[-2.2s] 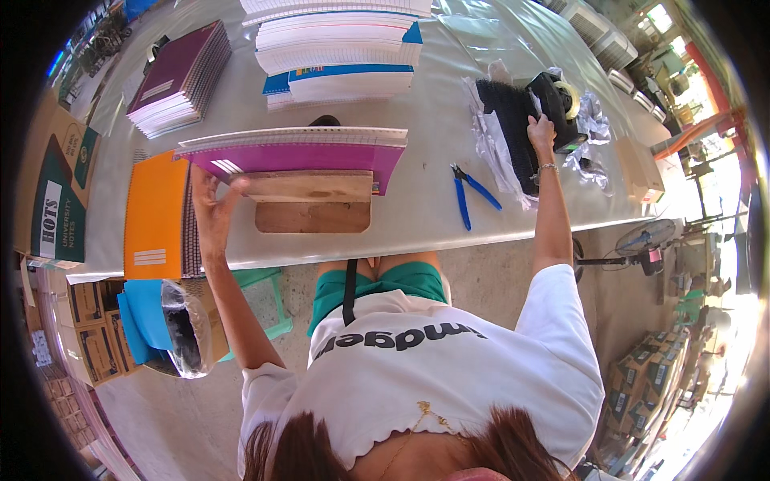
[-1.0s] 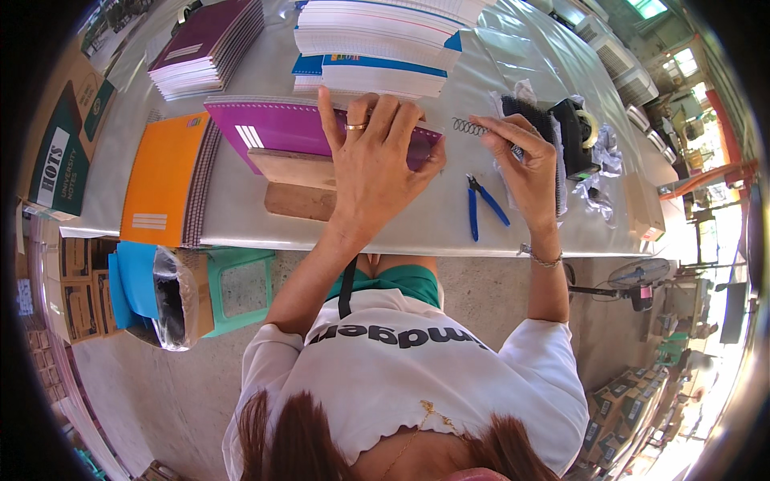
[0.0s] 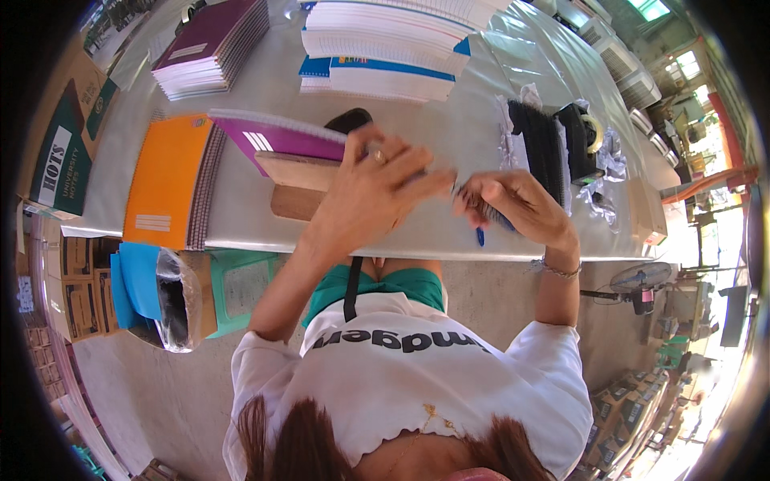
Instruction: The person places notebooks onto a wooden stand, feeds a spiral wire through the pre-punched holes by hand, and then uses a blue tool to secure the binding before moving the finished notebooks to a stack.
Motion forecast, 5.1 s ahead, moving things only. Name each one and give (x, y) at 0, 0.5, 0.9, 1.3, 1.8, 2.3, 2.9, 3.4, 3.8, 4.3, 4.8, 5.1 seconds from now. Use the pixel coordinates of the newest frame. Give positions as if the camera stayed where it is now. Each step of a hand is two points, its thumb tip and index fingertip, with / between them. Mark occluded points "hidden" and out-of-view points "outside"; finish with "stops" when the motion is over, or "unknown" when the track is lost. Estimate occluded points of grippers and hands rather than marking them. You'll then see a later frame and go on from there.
purple notebook: (319, 147) (313, 149) (316, 144) (301, 150) (296, 145) (323, 153) (323, 159) (327, 147) (344, 159) (356, 151) (358, 146) (359, 144)
wooden stand: (303, 185) (302, 183) (302, 184) (288, 192) (285, 192) (287, 197) (283, 203) (279, 199) (350, 226) (332, 213) stops
black rubber pad: (349, 120) (343, 127) (384, 127) (473, 133) (430, 136) (451, 159) (426, 166) (417, 125) (410, 158) (381, 88) (395, 95) (404, 99)
black spiral wire: (484, 208) (463, 217) (478, 221) (476, 190) (482, 188) (483, 210) (485, 216) (472, 197) (468, 210) (454, 163) (440, 140) (434, 137)
left hand: (422, 199)/(435, 176) (425, 218)/(434, 200) (442, 207)/(444, 183) (433, 174)/(401, 142) (424, 179)/(383, 148) (427, 186)/(394, 134) (423, 185)/(388, 105) (417, 186)/(386, 85) (403, 178)/(355, 81) (349, 138)/(302, 95) (337, 127)/(284, 86) (325, 125)/(276, 86)
right hand: (471, 180)/(457, 192) (342, 151)/(332, 120) (380, 146)/(373, 116) (524, 134)/(457, 100) (460, 168)/(429, 136) (441, 171)/(419, 131) (430, 161)/(410, 127) (412, 160)/(398, 122) (400, 151)/(380, 118) (381, 101)/(375, 87) (386, 101)/(384, 89) (373, 100)/(372, 95)

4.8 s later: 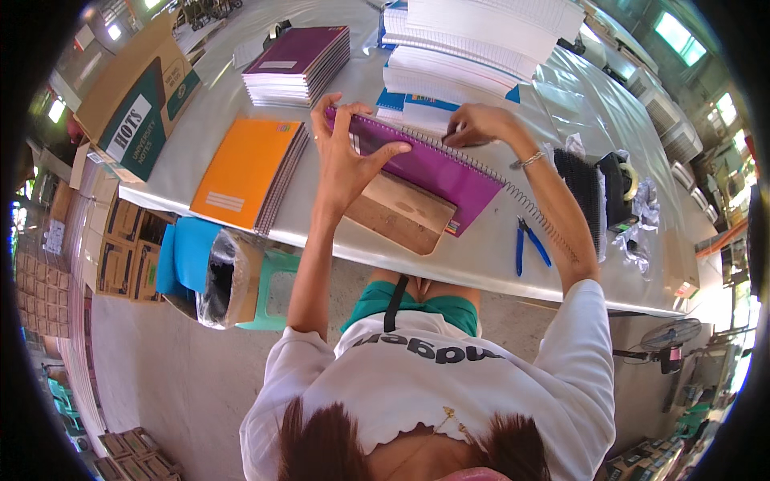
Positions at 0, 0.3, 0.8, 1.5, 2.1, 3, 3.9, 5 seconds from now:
purple notebook: (423, 171) (425, 170) (413, 170) (411, 170) (413, 166) (409, 165) (411, 170) (449, 178)
black rubber pad: (457, 132) (463, 137) (441, 101) (404, 124) (392, 92) (384, 107) hidden (442, 142)
black spiral wire: (491, 176) (486, 174) (480, 177) (461, 176) (455, 157) (448, 160) (442, 161) (456, 156)
left hand: (409, 151)/(371, 110) (399, 148)/(364, 108) (385, 144)/(352, 101) (366, 133)/(335, 90) (357, 121)/(342, 88) (354, 123)/(340, 91) (352, 133)/(336, 101) (380, 167)/(369, 150)
right hand: (449, 137)/(448, 128) (439, 135)/(438, 131) (443, 89)/(415, 99) (401, 109)/(398, 119) (376, 103)/(370, 90) (363, 111)/(363, 101) (372, 128)/(372, 121) (510, 212)/(522, 195)

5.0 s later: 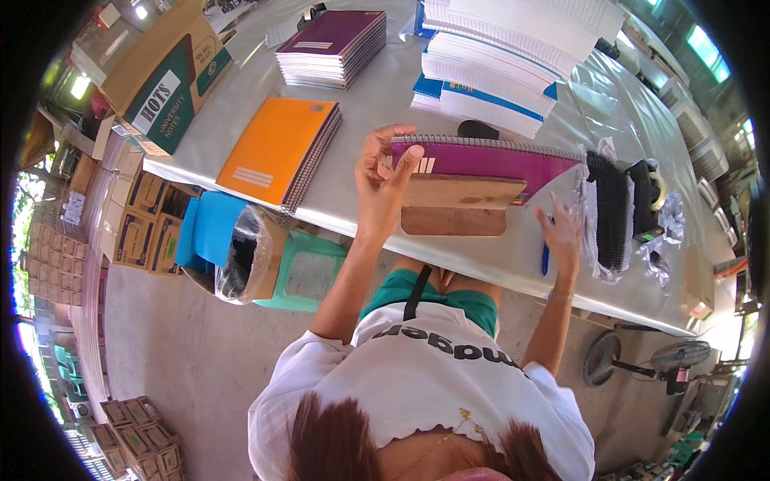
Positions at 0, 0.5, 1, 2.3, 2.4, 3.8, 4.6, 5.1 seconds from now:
purple notebook: (487, 166) (498, 165) (494, 159) (478, 146) (475, 145) (206, 137) (279, 142) (279, 144)
blue-handled cutters: (546, 255) (529, 227) (420, 189) (441, 220) (449, 225) (557, 233) stops
black spiral wire: (496, 144) (503, 155) (494, 144) (489, 137) (488, 137) (261, 57) (322, 154) (324, 152)
left hand: (419, 148)/(409, 131) (413, 147)/(408, 138) (400, 157)/(411, 140) (410, 160)/(414, 139) (412, 158)/(415, 137) (153, 82)/(132, 68) (251, 141)/(243, 129) (252, 142)/(247, 131)
right hand: (540, 210)/(554, 194) (517, 214)/(532, 195) (411, 190)/(421, 163) (430, 198)/(433, 179) (443, 202)/(447, 183) (263, 89)/(272, 57) (307, 160)/(339, 141) (300, 164)/(328, 150)

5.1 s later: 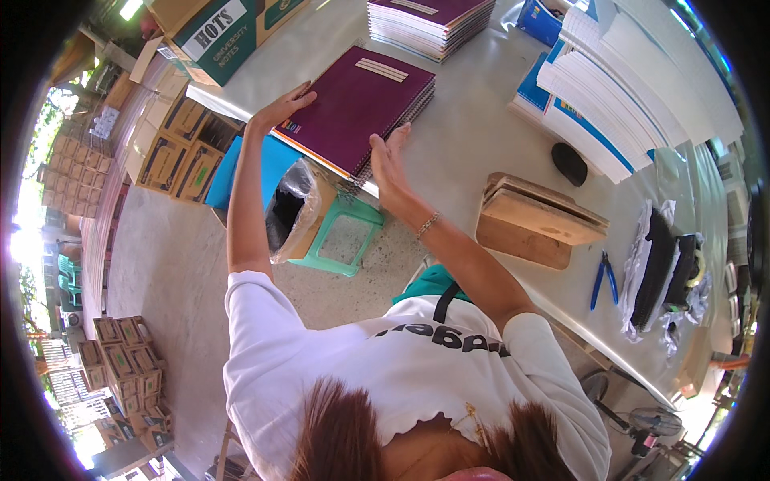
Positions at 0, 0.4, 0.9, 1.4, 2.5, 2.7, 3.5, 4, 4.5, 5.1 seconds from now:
purple notebook: (355, 108) (356, 108) (356, 108) (358, 110) (382, 96) stops
wooden stand: (535, 221) (535, 221) (535, 221) (535, 221) (565, 222) (582, 229) stops
blue notebook: hidden hidden hidden hidden (683, 32) (683, 32) (670, 17) (690, 36) hidden (669, 14)
left hand: (318, 97)/(312, 82) (311, 95)/(311, 83) (314, 94)/(318, 84) (327, 66)/(331, 81) unknown
right hand: (373, 136)/(404, 126) (360, 141)/(396, 124) (366, 136)/(401, 125) (390, 110)/(412, 109) (586, 213)/(593, 189) (717, 171)/(722, 156) unknown

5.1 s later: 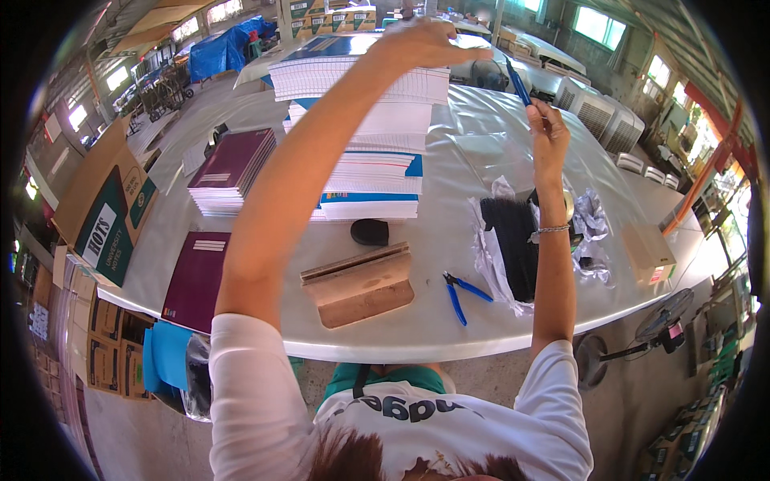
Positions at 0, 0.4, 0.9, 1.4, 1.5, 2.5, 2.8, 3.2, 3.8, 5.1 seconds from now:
black spiral wire: hidden hidden hidden hidden hidden hidden hidden hidden (548, 237) (438, 253)
blue notebook: (355, 48) (355, 48) (349, 50) (281, 34) (242, 40) (434, 201) (401, 227) (330, 258) (335, 253) (319, 254)
blue cover sheet: (519, 84) (525, 103) (524, 106) (494, 48) (459, 22) (449, 209) (397, 232) (330, 263) (333, 256) (316, 256)
left hand: (479, 58)/(438, 38) (461, 70)/(435, 40) (302, 52)/(298, 59) (208, 26)/(197, 22) (161, 43)/(150, 45) (366, 223)/(362, 214) (340, 256)/(317, 231) (293, 278)/(274, 257) (247, 227)/(250, 214) (412, 260)/(397, 244)
right hand: (528, 109)/(528, 102) (533, 125)/(533, 118) (533, 129)/(532, 121) (506, 73)/(509, 64) (472, 44)/(475, 32) (466, 226)/(470, 219) (440, 252)/(443, 242) (516, 221)/(522, 209) (542, 215)/(546, 211) (430, 258)/(426, 243)

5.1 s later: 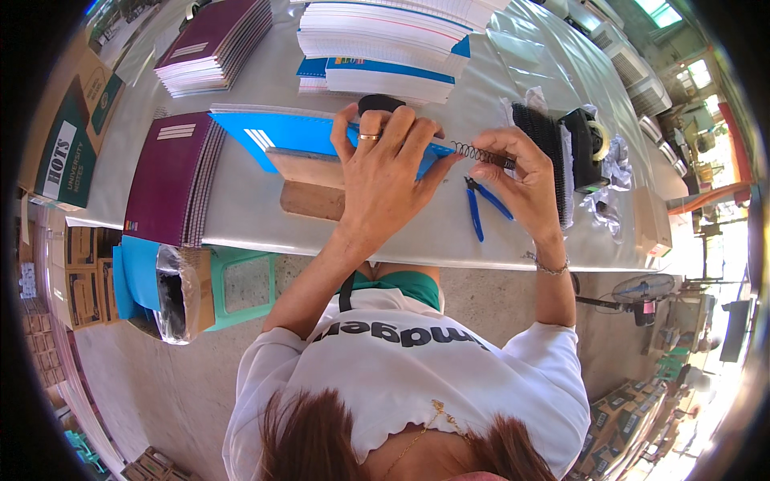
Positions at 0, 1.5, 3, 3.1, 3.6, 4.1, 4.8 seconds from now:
wooden stand: (313, 184) (302, 181) (331, 210) (338, 210) (339, 218) (349, 217) (343, 214)
black rubber pad: (380, 103) (438, 144) (449, 161) (429, 144) (443, 139) (418, 134) (379, 120)
black spiral wire: (487, 156) (489, 230) (502, 211) (502, 201) (503, 184) (500, 188) (467, 171)
blue notebook: (319, 135) (309, 137) (347, 146) (352, 145) (346, 146) (355, 151) (351, 152)
blue cover sheet: (319, 137) (307, 140) (348, 149) (352, 148) (347, 149) (356, 153) (352, 155)
left hand: (448, 156)/(434, 133) (441, 214)/(440, 188) (412, 168)/(380, 132) (408, 164)/(376, 127) (406, 158)/(375, 124) (387, 144)/(348, 108) (367, 137)/(325, 80)
right hand: (476, 160)/(474, 139) (432, 176)/(428, 129) (483, 131)/(427, 130) (452, 140)/(422, 125) (486, 90)/(425, 109) (438, 96)/(403, 107) (396, 83)/(373, 101)

